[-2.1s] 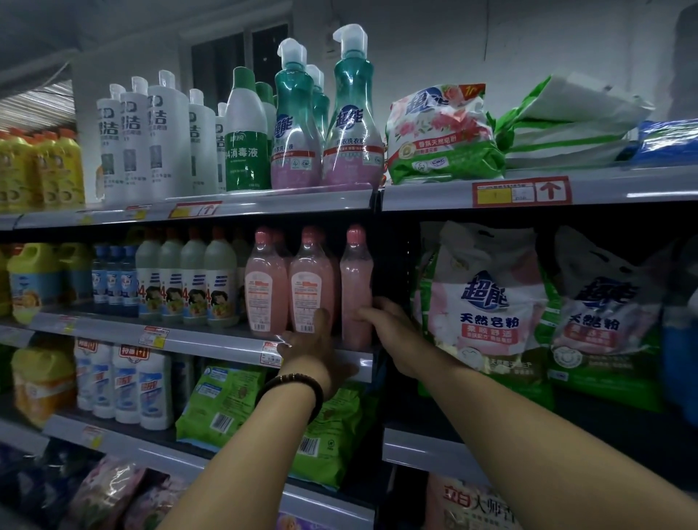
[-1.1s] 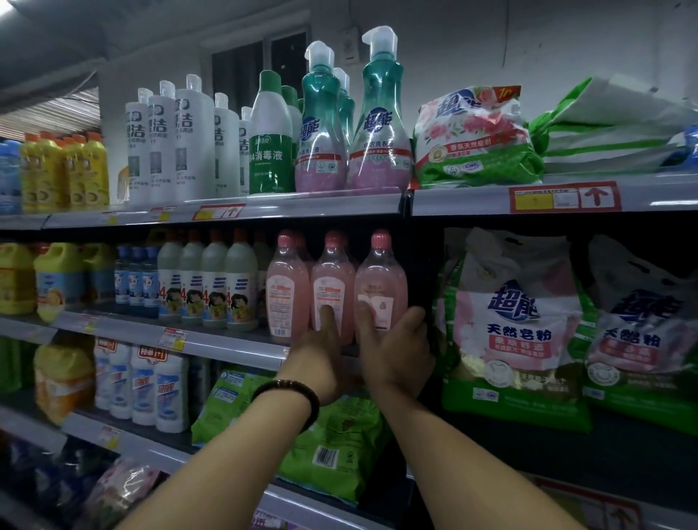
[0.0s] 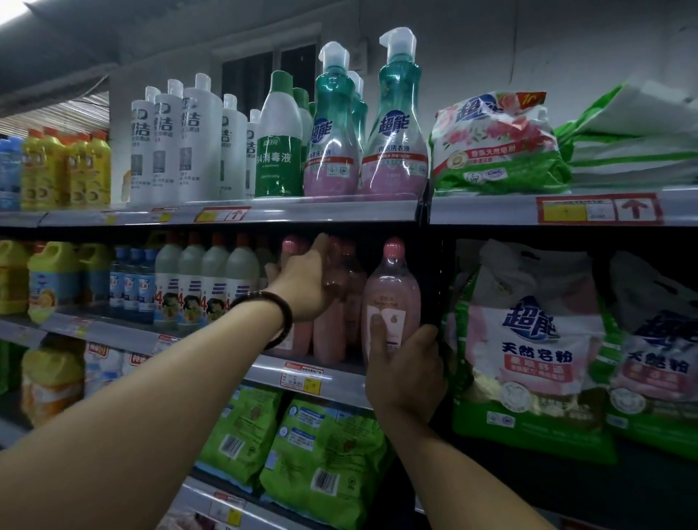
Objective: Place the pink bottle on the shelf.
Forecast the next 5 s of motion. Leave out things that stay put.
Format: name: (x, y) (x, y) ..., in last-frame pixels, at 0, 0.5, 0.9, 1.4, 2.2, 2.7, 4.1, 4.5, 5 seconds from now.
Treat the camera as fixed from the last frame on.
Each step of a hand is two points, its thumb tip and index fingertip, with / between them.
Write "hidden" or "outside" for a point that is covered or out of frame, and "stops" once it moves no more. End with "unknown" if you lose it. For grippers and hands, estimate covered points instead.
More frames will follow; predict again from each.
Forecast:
left hand: (345, 287)/(335, 255) (328, 290)/(351, 265) (329, 292)/(364, 260) (326, 289)/(366, 270) (306, 294)/(300, 273) (289, 290)/(277, 241) (282, 269)/(278, 261) (294, 338)/(276, 323) outside/(321, 472)
right hand: (377, 317)/(410, 338) (376, 318)/(411, 338) (376, 319)/(410, 337) (376, 319)/(410, 336) (375, 319)/(410, 336) (375, 319)/(410, 336) (376, 320)/(411, 337) (380, 366)/(411, 364) (335, 522)/(350, 513)

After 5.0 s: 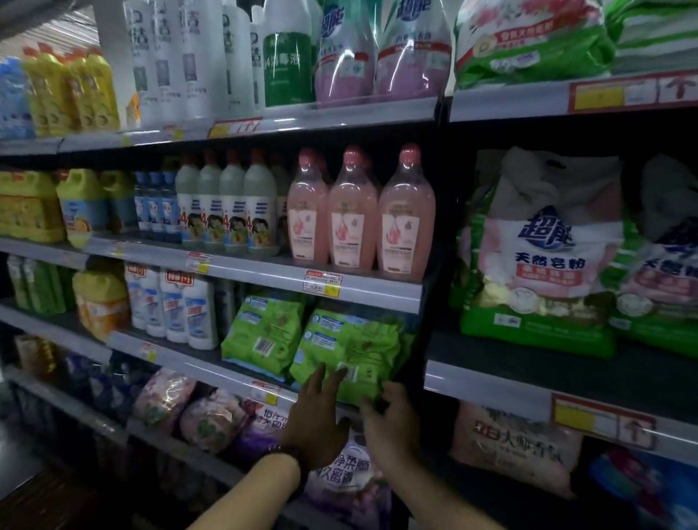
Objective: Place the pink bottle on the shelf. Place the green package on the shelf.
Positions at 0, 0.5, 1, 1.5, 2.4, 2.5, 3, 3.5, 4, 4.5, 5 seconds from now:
green and blue soap powder bag: (349, 353) (346, 353) (343, 369) (317, 433) (306, 491) (306, 465) (347, 364) (352, 350) (355, 348) (361, 350) (361, 350)
left hand: (346, 418)/(342, 364) (349, 422)/(330, 366) (333, 412)/(310, 358) (291, 470)/(239, 455) outside/(186, 501) outside/(279, 469) (365, 426)/(329, 360) (375, 400)/(346, 349) (354, 398)/(348, 356) (334, 425)/(338, 378) (294, 389)/(286, 368)
right hand: (355, 399)/(368, 393) (347, 366)/(364, 384) (341, 364)/(351, 371) (347, 437)/(351, 456) (331, 484)/(330, 476) (330, 452)/(330, 449) (363, 342)/(374, 336) (359, 360)/(394, 343) (363, 416)/(359, 364) (378, 463)/(361, 391) (329, 404)/(329, 360)

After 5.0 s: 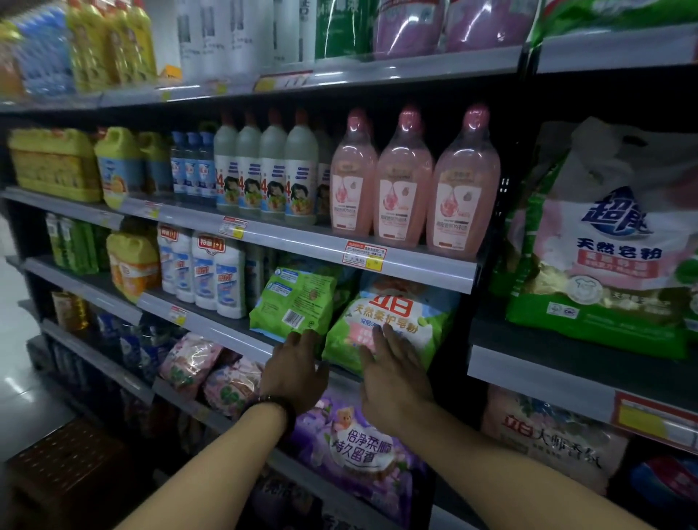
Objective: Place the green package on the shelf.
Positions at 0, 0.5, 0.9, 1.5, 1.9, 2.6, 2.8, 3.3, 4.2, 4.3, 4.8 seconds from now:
green and blue soap powder bag: (294, 305) (295, 302) (284, 297) (274, 383) (283, 409) (272, 456) (277, 428) (284, 344) (293, 301) stops
left hand: (325, 364)/(318, 342) (336, 314)/(302, 288) (300, 302)/(292, 288) (217, 369)/(217, 381) (183, 407)/(200, 424) (232, 478)/(228, 464) (231, 411)/(234, 421) (299, 387)/(277, 341) (306, 334)/(294, 298) (311, 334)/(295, 297) (304, 353)/(303, 332)
right hand: (362, 382)/(363, 337) (337, 372)/(347, 324) (338, 382)/(346, 326) (322, 370)/(317, 367) (327, 430)/(310, 437) (314, 414)/(328, 410) (319, 395)/(323, 390) (317, 331)/(324, 327) (296, 309)/(336, 287) (288, 311)/(319, 289) (332, 349)/(329, 318)

